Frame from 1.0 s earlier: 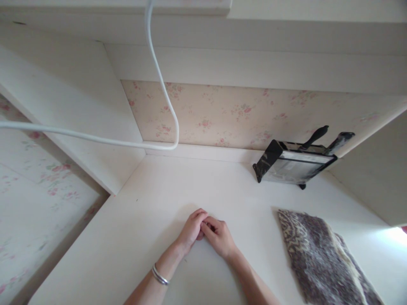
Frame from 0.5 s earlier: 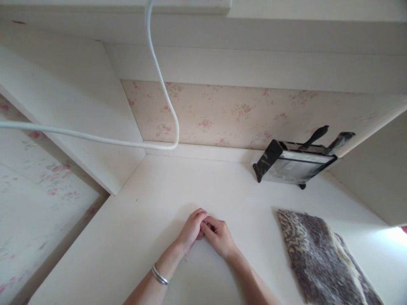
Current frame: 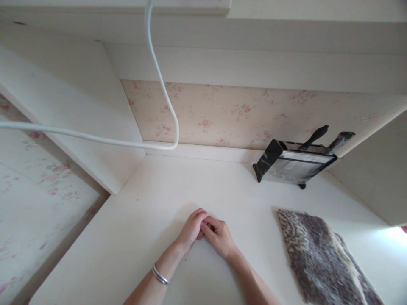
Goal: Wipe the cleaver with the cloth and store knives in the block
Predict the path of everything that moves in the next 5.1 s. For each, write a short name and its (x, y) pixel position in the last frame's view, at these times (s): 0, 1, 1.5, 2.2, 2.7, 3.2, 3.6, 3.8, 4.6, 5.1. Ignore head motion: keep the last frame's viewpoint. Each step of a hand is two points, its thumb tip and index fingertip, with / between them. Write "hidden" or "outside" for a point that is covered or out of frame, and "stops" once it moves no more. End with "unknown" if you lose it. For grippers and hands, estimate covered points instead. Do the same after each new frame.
black and steel knife block: (291, 164) (291, 164) (298, 164) (255, 159) (214, 162) stops
black-handled honing steel: (309, 142) (309, 142) (309, 142) (263, 139) (217, 142) (217, 140) (219, 141) (219, 141) (219, 128) (230, 108)
steel cleaver: (333, 147) (333, 147) (333, 147) (289, 142) (238, 143) (237, 140) (240, 142) stops
left hand: (208, 214)/(206, 221) (260, 183)/(261, 177) (298, 169)/(279, 149) (234, 171)/(233, 141) (193, 175)/(196, 146) (192, 169)/(197, 146) (193, 167)/(198, 149) (194, 151)/(195, 145) (227, 113)/(221, 115) (245, 86)/(236, 84)
right hand: (202, 224)/(199, 228) (330, 178)/(332, 177) (323, 166)/(324, 159) (280, 170)/(278, 154) (236, 170)/(234, 153) (235, 171)/(236, 150) (239, 172)/(239, 152) (238, 177)/(241, 161) (243, 220)/(239, 218) (247, 220)/(244, 218)

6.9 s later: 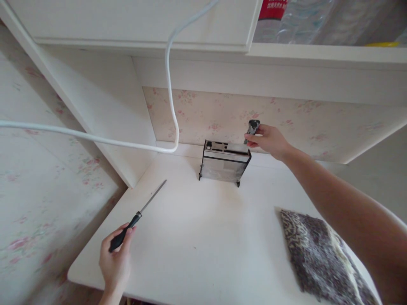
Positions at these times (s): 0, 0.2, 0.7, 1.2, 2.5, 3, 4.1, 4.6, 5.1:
black and steel knife block: (225, 164) (225, 164) (225, 164) (225, 164) (225, 164) (225, 164) (193, 151) stops
black-handled honing steel: (139, 214) (142, 216) (147, 221) (146, 224) stops
steel cleaver: (245, 142) (248, 136) (242, 152) (179, 214) (170, 221) stops
left hand: (131, 232)/(125, 228) (135, 233)/(132, 228) (144, 234)/(140, 227) (143, 237)/(139, 232) (144, 228)/(141, 222) (191, 165)/(193, 162) (173, 136)/(177, 135) (169, 143)/(171, 142) unknown
right hand: (244, 135)/(247, 135) (257, 115)/(258, 113) (244, 161)/(243, 146) (180, 238)/(170, 235) (179, 243)/(167, 239) (252, 166)/(256, 164) (204, 144)/(206, 141) (216, 169)/(218, 160) (296, 242)/(303, 230)

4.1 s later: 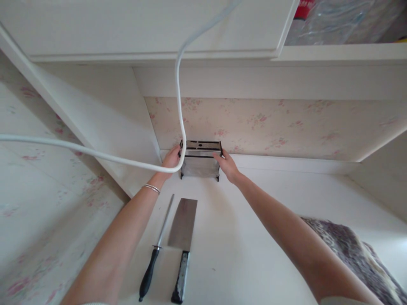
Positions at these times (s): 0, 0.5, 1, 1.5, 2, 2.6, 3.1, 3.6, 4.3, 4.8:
brown patterned cloth: (350, 258) (350, 258) (359, 270) (249, 255) (216, 251) stops
left hand: (181, 147)/(184, 145) (176, 154)/(178, 153) unknown
right hand: (214, 153)/(214, 150) (228, 179)/(229, 169) (325, 256)/(329, 241) (234, 233)/(229, 216) (207, 231)/(207, 225) (258, 227)/(258, 238) stops

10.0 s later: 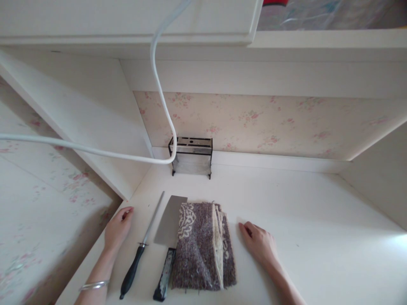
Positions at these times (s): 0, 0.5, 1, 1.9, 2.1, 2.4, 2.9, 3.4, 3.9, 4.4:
black and steel knife block: (192, 158) (192, 158) (192, 158) (192, 158) (190, 158) (194, 160) (235, 155) (249, 162) stops
left hand: (132, 210)/(133, 209) (132, 210)/(132, 209) (128, 211)/(130, 209) (160, 160)/(161, 156) (165, 148)/(168, 145) (174, 155)/(173, 150) (220, 160)/(214, 146) (234, 165)/(226, 151) (232, 165)/(228, 150) (186, 218)/(187, 214)
right hand: (242, 225)/(245, 235) (242, 225)/(245, 235) (244, 225)/(245, 234) (219, 171)/(222, 160) (206, 155)/(214, 147) (206, 155)/(207, 147) (260, 159)/(258, 144) (274, 162)/(273, 151) (269, 162)/(270, 150) (241, 202)/(239, 193)

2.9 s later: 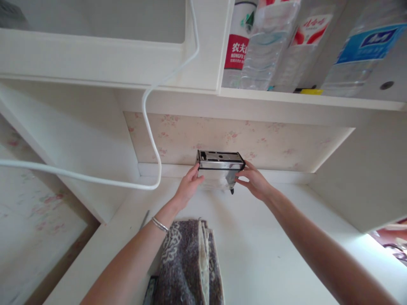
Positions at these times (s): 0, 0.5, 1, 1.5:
black and steel knife block: (218, 172) (231, 178) stops
left hand: (204, 178)/(199, 164) (218, 181)/(210, 168) (216, 181)/(212, 167) (171, 239)/(172, 235)
right hand: (238, 175)/(237, 162) (251, 177)/(250, 167) (248, 177)/(248, 167) (225, 217)/(223, 209)

